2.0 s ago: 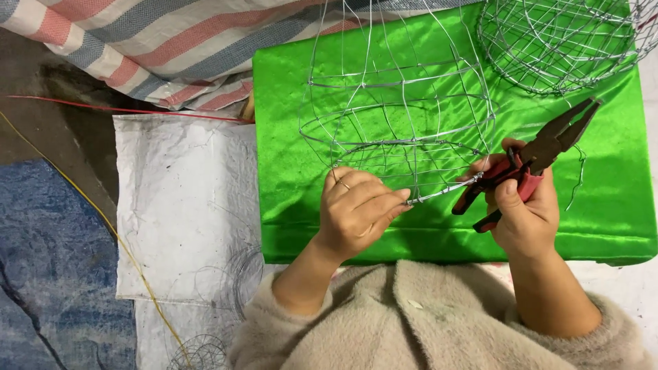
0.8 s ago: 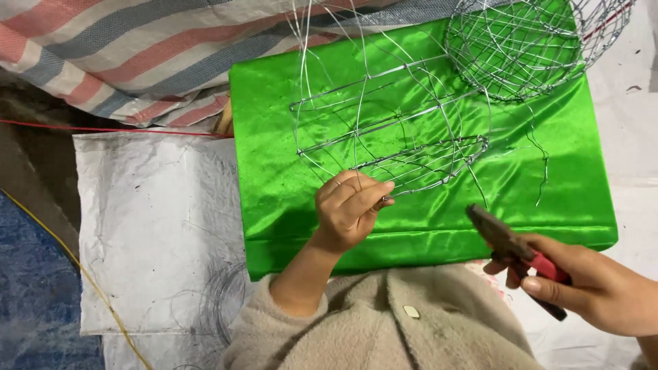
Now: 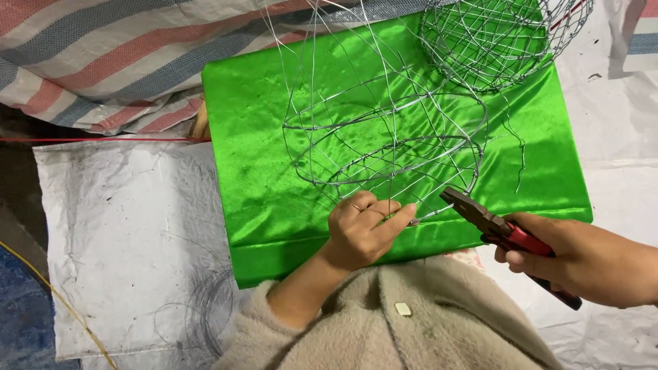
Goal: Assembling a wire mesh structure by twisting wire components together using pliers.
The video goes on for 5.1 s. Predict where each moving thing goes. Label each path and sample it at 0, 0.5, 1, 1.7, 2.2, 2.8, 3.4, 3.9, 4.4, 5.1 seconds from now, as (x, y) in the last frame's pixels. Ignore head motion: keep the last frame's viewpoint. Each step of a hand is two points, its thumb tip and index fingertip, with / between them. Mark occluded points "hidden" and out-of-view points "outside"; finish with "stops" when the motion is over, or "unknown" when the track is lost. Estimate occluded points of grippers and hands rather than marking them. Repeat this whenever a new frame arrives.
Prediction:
red and black pliers: (496, 228) (499, 232) (497, 229) (483, 223) (446, 210) (487, 232) (492, 226) (469, 226) (439, 217) (395, 205)
unfinished open wire basket frame: (385, 139) (387, 143) (385, 142) (381, 140) (366, 135) (377, 142) (377, 148) (379, 140) (361, 134) (364, 131)
left hand: (405, 209)/(414, 207) (409, 211)/(417, 212) (410, 213)/(418, 210) (419, 218)/(421, 211) (400, 209)/(407, 205) (411, 211)/(414, 204) (419, 214)/(421, 208) (413, 213)/(412, 208) (388, 211)/(394, 207) (381, 209)/(376, 195)
right hand: (506, 259)/(507, 263) (514, 258)/(503, 261) (507, 256)/(512, 268) (487, 249)/(491, 257) (435, 234)/(435, 207) (503, 264)/(479, 247) (496, 252)/(502, 264) (467, 251)/(468, 258) (430, 238)/(426, 231) (408, 225)/(400, 192)

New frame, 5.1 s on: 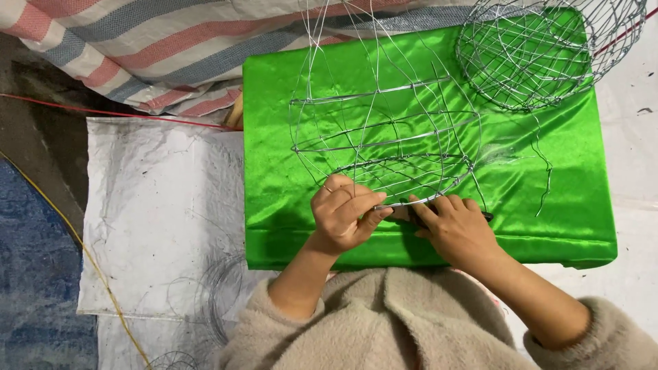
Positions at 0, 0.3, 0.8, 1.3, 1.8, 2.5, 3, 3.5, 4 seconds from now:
unfinished open wire basket frame: (382, 134) (382, 131) (379, 137) (381, 166) (372, 169) (366, 175) (375, 170) (388, 174) (396, 160)
left hand: (389, 210)/(387, 196) (384, 210)/(383, 197) (380, 219)/(379, 204) (365, 168)/(357, 126) (349, 158)/(369, 141) (342, 161)/(346, 175) (367, 186)/(355, 181) (394, 202)/(376, 201) (416, 202)/(384, 170)
right hand: (419, 235)/(415, 202) (412, 228)/(411, 215) (422, 203)/(418, 200) (398, 251)/(394, 247) (401, 246)/(408, 172) (411, 236)/(402, 170) (445, 218)/(440, 189) (433, 188)/(429, 163) (456, 161)/(466, 136)

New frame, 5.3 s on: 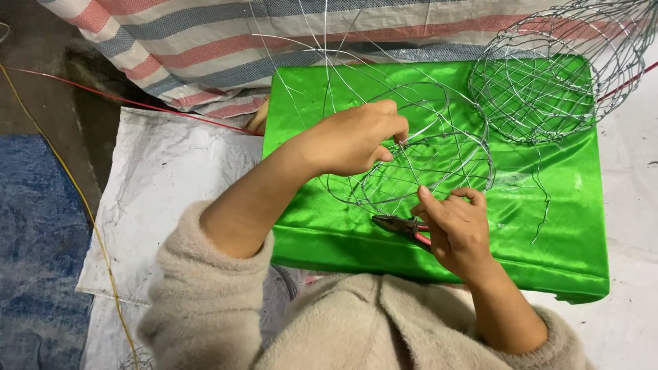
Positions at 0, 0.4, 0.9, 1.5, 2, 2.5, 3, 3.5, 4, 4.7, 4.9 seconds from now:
red and black pliers: (409, 227) (409, 227) (411, 229) (504, 275) (481, 245) (470, 246) (466, 249) stops
unfinished open wire basket frame: (406, 146) (397, 136) (402, 133) (420, 151) (416, 164) stops
left hand: (388, 161)/(396, 145) (381, 129)/(382, 118) (386, 124)/(392, 113) (405, 169)/(413, 153) (404, 180)/(404, 175) (406, 184)/(409, 181) (403, 183)/(409, 181) (399, 181)/(408, 182) (403, 188)/(409, 183) (400, 187)/(408, 186) (391, 190)/(410, 192)
right hand: (422, 210)/(419, 188) (464, 203)/(488, 179) (418, 254)/(425, 219) (487, 296)/(464, 262) (495, 264)/(488, 228) (481, 262)/(474, 231) (475, 265)/(465, 234) (472, 265)/(464, 238) (470, 265)/(461, 236) (458, 266)/(462, 251) (460, 264)/(468, 259)

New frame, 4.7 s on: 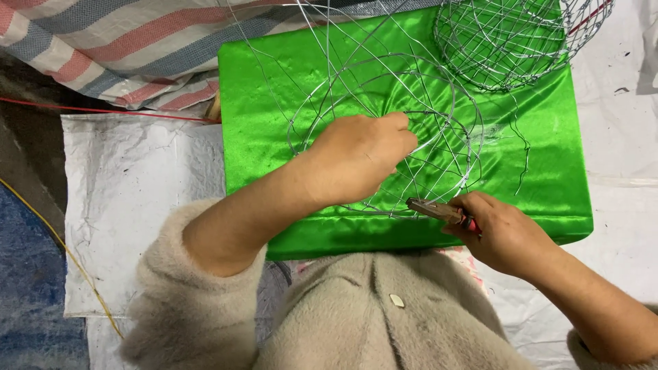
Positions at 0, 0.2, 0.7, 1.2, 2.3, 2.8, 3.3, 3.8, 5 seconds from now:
red and black pliers: (454, 215) (455, 217) (475, 229) (459, 220) (470, 210) (469, 203) (459, 205) (455, 217) (477, 237)
unfinished open wire basket frame: (387, 134) (389, 131) (389, 131) (394, 132) (389, 145) (392, 146) (393, 143) (391, 148) (387, 145)
left hand: (380, 161)/(388, 159) (370, 166)/(391, 165) (367, 165)/(387, 166) (396, 170)/(396, 160) (400, 182)/(420, 172) (407, 183)/(425, 172) (411, 188)/(421, 179) (397, 197)/(408, 197) (384, 205)/(392, 216)
right hand: (449, 231)/(452, 215) (451, 228)/(458, 221) (483, 246)/(473, 232) (435, 233)/(423, 214) (490, 222)/(484, 210) (480, 215)/(479, 206) (481, 216)/(468, 189) (473, 228)/(465, 204) (492, 249)/(482, 220)

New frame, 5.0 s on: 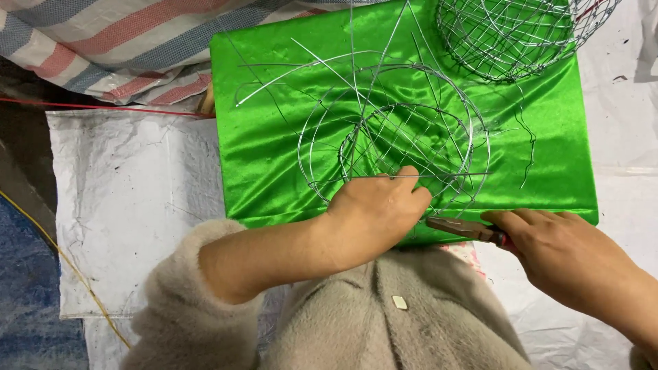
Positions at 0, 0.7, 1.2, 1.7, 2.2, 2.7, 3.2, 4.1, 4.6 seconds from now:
red and black pliers: (485, 233) (522, 211) (494, 195) (490, 192) (491, 194) (485, 198) (479, 198) (528, 142) (499, 167)
unfinished open wire basket frame: (394, 142) (403, 135) (390, 141) (388, 143) (388, 140) (385, 138) (382, 138) (381, 113) (329, 89)
left hand: (390, 203)/(400, 216) (402, 163)/(393, 186) (407, 173)/(414, 141) (360, 165)/(371, 166) (335, 166)/(312, 118) (405, 214)/(387, 171) (383, 195)/(370, 159) (351, 174)/(322, 126) (327, 155)/(275, 125)
right hand: (501, 245)/(490, 216) (501, 226)/(487, 207) (474, 211)/(465, 176) (468, 210)/(456, 175) (469, 213)/(454, 183) (465, 217)/(450, 189) (456, 216)/(443, 189) (499, 168)/(481, 133) (474, 185)/(469, 152)

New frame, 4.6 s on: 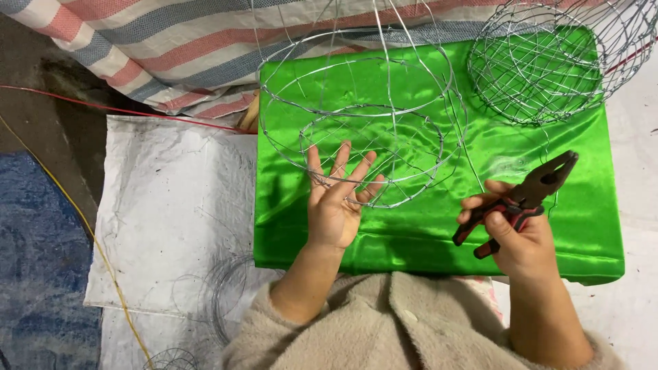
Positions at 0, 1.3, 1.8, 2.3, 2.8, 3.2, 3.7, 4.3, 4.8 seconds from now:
red and black pliers: (517, 203) (459, 221) (473, 217) (478, 178) (503, 187) (464, 221) (466, 215) (468, 229) (469, 226)
unfinished open wire basket frame: (362, 118) (377, 126) (375, 132) (395, 117) (403, 116) (414, 116) (407, 121) (407, 126) (364, 111)
left hand: (354, 176)/(310, 145) (375, 178)/(322, 159) (363, 180)/(324, 167) (352, 213)/(336, 187) (432, 146)/(430, 135) (441, 137)/(440, 137) (451, 141)/(439, 146) (463, 168)/(423, 167) (317, 120)/(355, 125)
right hand: (491, 218)/(489, 186) (438, 239)/(425, 206) (442, 223)/(432, 200) (454, 196)/(448, 176) (477, 206)/(471, 164) (452, 244)/(448, 215) (456, 236)/(465, 198) (460, 257)/(460, 229) (462, 252)/(449, 220)

